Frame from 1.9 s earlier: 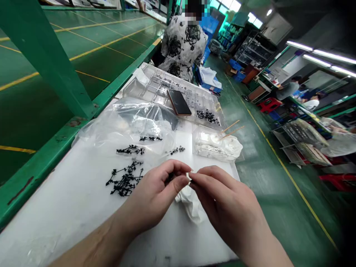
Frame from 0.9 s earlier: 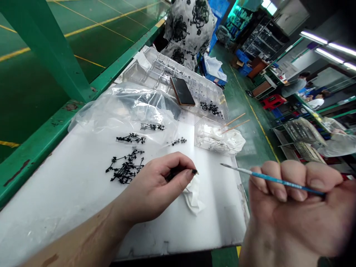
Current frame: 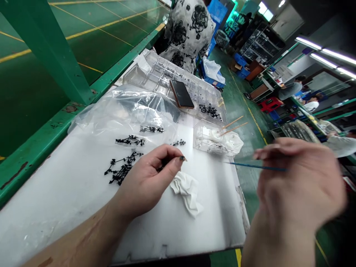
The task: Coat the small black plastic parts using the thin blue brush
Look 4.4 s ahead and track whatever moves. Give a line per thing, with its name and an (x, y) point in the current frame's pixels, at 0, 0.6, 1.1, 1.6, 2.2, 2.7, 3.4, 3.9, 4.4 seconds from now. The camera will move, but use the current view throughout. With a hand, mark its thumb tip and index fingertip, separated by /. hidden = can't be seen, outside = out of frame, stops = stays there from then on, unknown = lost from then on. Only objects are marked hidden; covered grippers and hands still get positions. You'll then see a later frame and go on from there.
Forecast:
thin blue brush: (257, 166) (244, 176) (232, 186) (231, 192) (227, 188) (221, 197) (227, 189) (230, 207) (249, 187)
small black plastic stem part: (182, 158) (179, 155) (190, 169) (193, 172) (193, 174) (188, 179) (204, 172) (186, 180) (195, 178)
left hand: (183, 158)/(183, 163) (181, 155)/(182, 159) (189, 169)/(193, 175) (189, 173)/(194, 179) (188, 173)/(192, 180) (184, 171)/(179, 172) (193, 170)/(193, 178) (192, 168)/(188, 176) (196, 180)/(191, 185)
right hand: (295, 150)/(276, 156) (185, 148)/(183, 150) (207, 176)/(201, 173) (198, 182)/(191, 170) (197, 180)/(189, 169) (191, 185)/(188, 180) (209, 179)/(210, 176) (192, 195)/(187, 188) (315, 162)/(318, 175)

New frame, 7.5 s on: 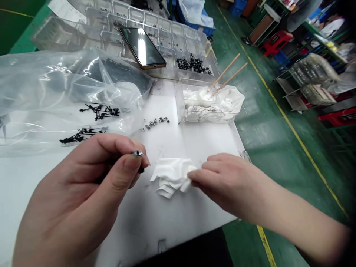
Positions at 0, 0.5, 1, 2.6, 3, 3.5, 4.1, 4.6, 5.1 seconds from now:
thin blue brush: hidden (234, 148) (300, 161) (300, 100) (227, 141) (222, 143) hidden hidden hidden
crumpled white cloth: (172, 177) (168, 175) (219, 154) (197, 174) stops
small black plastic stem part: hidden (140, 150) (140, 149) (160, 163) (155, 157) (157, 157) (132, 144) (128, 157) hidden
right hand: (206, 180)/(203, 187) (179, 164)/(187, 165) (234, 162)/(231, 164) outside/(340, 106) outside/(284, 135) (353, 85)/(269, 143) (178, 124)/(179, 126) (166, 124)/(167, 130) unknown

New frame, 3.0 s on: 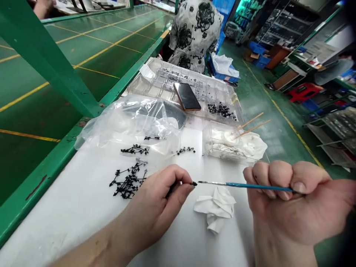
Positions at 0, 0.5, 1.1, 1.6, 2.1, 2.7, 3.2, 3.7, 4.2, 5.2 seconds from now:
thin blue brush: (250, 186) (246, 187) hidden hidden hidden hidden hidden hidden (289, 181) hidden
small black plastic stem part: (193, 184) (194, 184) (183, 171) (185, 181) hidden hidden hidden hidden hidden hidden
left hand: (187, 184)/(190, 190) (187, 184)/(190, 189) (180, 174)/(181, 178) (179, 181)/(182, 190) unknown
right hand: outside/(301, 196) (347, 175)/(288, 199) (206, 158)/(205, 159) (196, 156)/(195, 160) unknown

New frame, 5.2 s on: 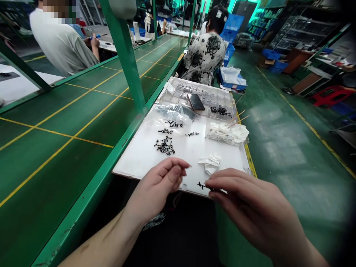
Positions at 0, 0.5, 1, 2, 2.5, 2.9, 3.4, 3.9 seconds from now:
thin blue brush: hidden hidden (264, 183) hidden hidden hidden (232, 174) hidden
small black plastic stem part: (202, 185) (201, 185) (199, 184) (200, 189) (180, 179) (169, 173) (186, 178) (200, 185)
left hand: (181, 164)/(187, 165) (205, 189)/(205, 201) (196, 183)/(197, 189) (198, 188)/(199, 193) (178, 177)/(177, 185) (166, 172)/(167, 179) (183, 179)/(185, 184) (196, 188)/(199, 194)
right hand: (215, 194)/(207, 189) (214, 201)/(204, 195) (343, 147)/(331, 178) unknown

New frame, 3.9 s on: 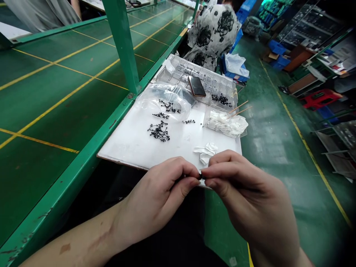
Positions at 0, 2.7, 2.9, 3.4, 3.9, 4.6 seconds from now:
small black plastic stem part: (200, 176) (173, 161) (167, 157) (162, 154) (189, 172) (199, 180)
tiny round black cap: (201, 124) (201, 124) (201, 124) hidden hidden (199, 181)
left hand: (195, 178)/(198, 185) (174, 160)/(170, 165) (168, 154)/(164, 164) (161, 152)/(158, 160) (189, 171)/(185, 180) (199, 179)/(196, 190)

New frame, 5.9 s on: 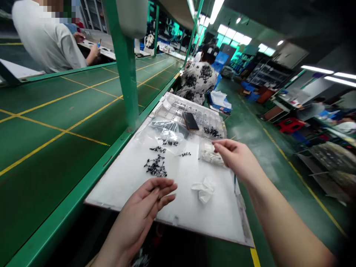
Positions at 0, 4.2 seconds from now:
left hand: (165, 185)/(168, 183) (168, 213)/(165, 226)
right hand: (213, 146)/(213, 150) (203, 153)/(201, 153)

